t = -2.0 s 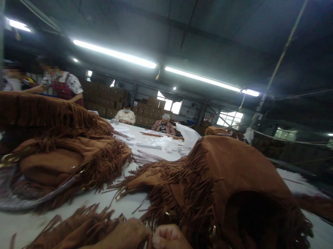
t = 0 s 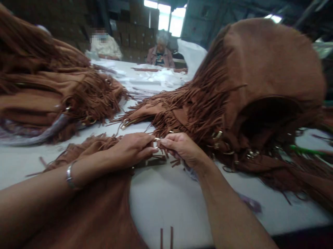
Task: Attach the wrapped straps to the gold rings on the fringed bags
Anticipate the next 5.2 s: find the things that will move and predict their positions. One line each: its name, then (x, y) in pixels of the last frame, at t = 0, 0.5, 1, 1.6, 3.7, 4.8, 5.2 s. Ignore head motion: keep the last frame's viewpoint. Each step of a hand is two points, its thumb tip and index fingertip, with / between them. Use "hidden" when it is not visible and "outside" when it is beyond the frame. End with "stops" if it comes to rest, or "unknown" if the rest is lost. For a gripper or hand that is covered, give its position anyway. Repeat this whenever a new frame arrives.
brown fringed suede bag: (94, 201) (98, 203) (94, 214) (89, 231) outside (109, 200) (113, 189)
plastic-wrapped brown strap: (195, 176) (202, 168) (207, 180) (195, 187) (171, 166) (191, 163) (181, 153)
left hand: (157, 148)/(154, 147) (163, 136)/(162, 139) unknown
right hand: (161, 137)/(165, 147) (170, 138)/(168, 140) (178, 141)/(176, 134) (177, 172)/(184, 170) (168, 158)/(170, 159) (196, 141)/(194, 147) (190, 138)/(189, 146)

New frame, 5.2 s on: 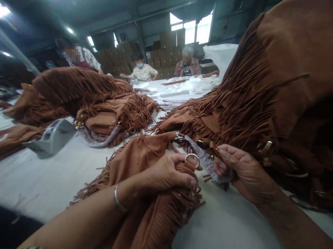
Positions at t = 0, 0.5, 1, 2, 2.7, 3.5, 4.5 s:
brown fringed suede bag: (143, 190) (138, 196) (131, 213) (124, 222) (120, 223) (120, 227) (122, 225)
plastic-wrapped brown strap: (209, 166) (199, 165) (195, 154) (183, 159) (194, 185) (197, 180) (190, 163)
left hand: (201, 185)/(198, 170) (201, 189)/(202, 177) (193, 196)/(190, 174) (197, 207)/(189, 179) (191, 211)/(191, 188) (196, 213)/(196, 184) (194, 223)/(199, 197)
right hand: (219, 149)/(220, 159) (199, 163)/(198, 166) (193, 166)/(198, 176) (195, 176)/(196, 175) (194, 174)/(198, 174) (194, 169)/(201, 174) (195, 183)/(204, 183)

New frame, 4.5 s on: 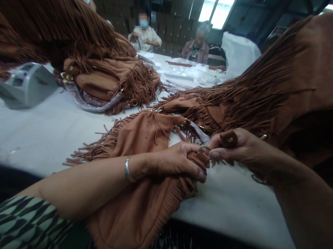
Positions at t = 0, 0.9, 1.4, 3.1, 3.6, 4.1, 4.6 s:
brown fringed suede bag: (140, 180) (143, 178) (149, 178) hidden (146, 132) (145, 126) (142, 129)
plastic-wrapped brown strap: (206, 140) (204, 143) (206, 146) (215, 162) (203, 134) (197, 130) (198, 131)
left hand: (207, 181)/(210, 165) (199, 140)/(208, 155) (198, 134)/(205, 146) unknown
right hand: (211, 155)/(213, 157) (214, 144)/(212, 152) (243, 126)/(209, 145) (217, 142)/(221, 148) (208, 137)/(211, 145) (201, 135)/(199, 140) (206, 141)/(201, 145)

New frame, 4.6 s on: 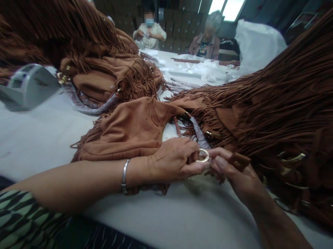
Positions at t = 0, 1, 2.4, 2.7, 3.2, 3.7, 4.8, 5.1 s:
brown fringed suede bag: (130, 138) (131, 144) (141, 185) (141, 178) (138, 167) (119, 158) (117, 155) (120, 152)
plastic-wrapped brown strap: (203, 141) (207, 144) (279, 166) (217, 165) (202, 161) (192, 140) (187, 138) (187, 135)
left hand: (207, 165)/(194, 161) (212, 174)/(213, 154) (269, 174)/(249, 169) (192, 213)/(218, 211) (191, 163)/(193, 145) (182, 136)/(178, 136) (181, 151)/(181, 144) (185, 138)/(189, 150)
right hand: (212, 156)/(205, 159) (210, 164)/(203, 158) (290, 167)/(267, 170) (251, 151)/(239, 161) (226, 147)/(220, 160) (194, 139)/(189, 152) (189, 138)/(185, 149) (193, 144)/(187, 152)

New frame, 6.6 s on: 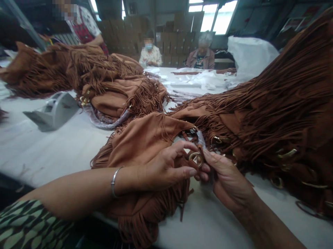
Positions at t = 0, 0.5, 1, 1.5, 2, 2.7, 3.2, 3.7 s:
brown fringed suede bag: (146, 169) (145, 162) (145, 164) (145, 165) (143, 163) (143, 165) (144, 162) (145, 162)
plastic-wrapped brown strap: (205, 151) (205, 156) (206, 150) (212, 150) (212, 151) (214, 155) stops
left hand: (198, 172)/(200, 155) (194, 173)/(197, 156) (194, 173)/(195, 162) (192, 174)/(194, 164) (193, 176)/(196, 166) (190, 173)/(192, 168) (191, 167)/(186, 170) (190, 163)/(186, 169)
right hand: (204, 148)/(197, 156) (201, 150)/(198, 160) (200, 154)/(199, 164) (199, 163)/(194, 163) (201, 167)/(198, 167) (196, 174)/(199, 184) (199, 172)/(198, 177) (194, 170)/(196, 178)

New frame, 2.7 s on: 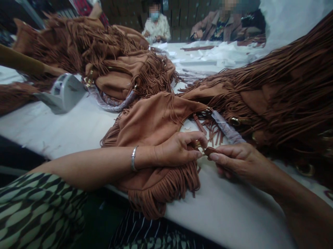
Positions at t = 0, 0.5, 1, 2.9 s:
plastic-wrapped brown strap: (233, 136) (234, 135) (232, 136) (222, 135)
left hand: (202, 155)/(204, 150) (203, 149)/(197, 153) (203, 145)/(198, 150) (195, 148)/(189, 152)
right hand: (208, 156)/(210, 167) (213, 154)/(210, 160) (207, 152)/(209, 160) (194, 156)/(210, 165)

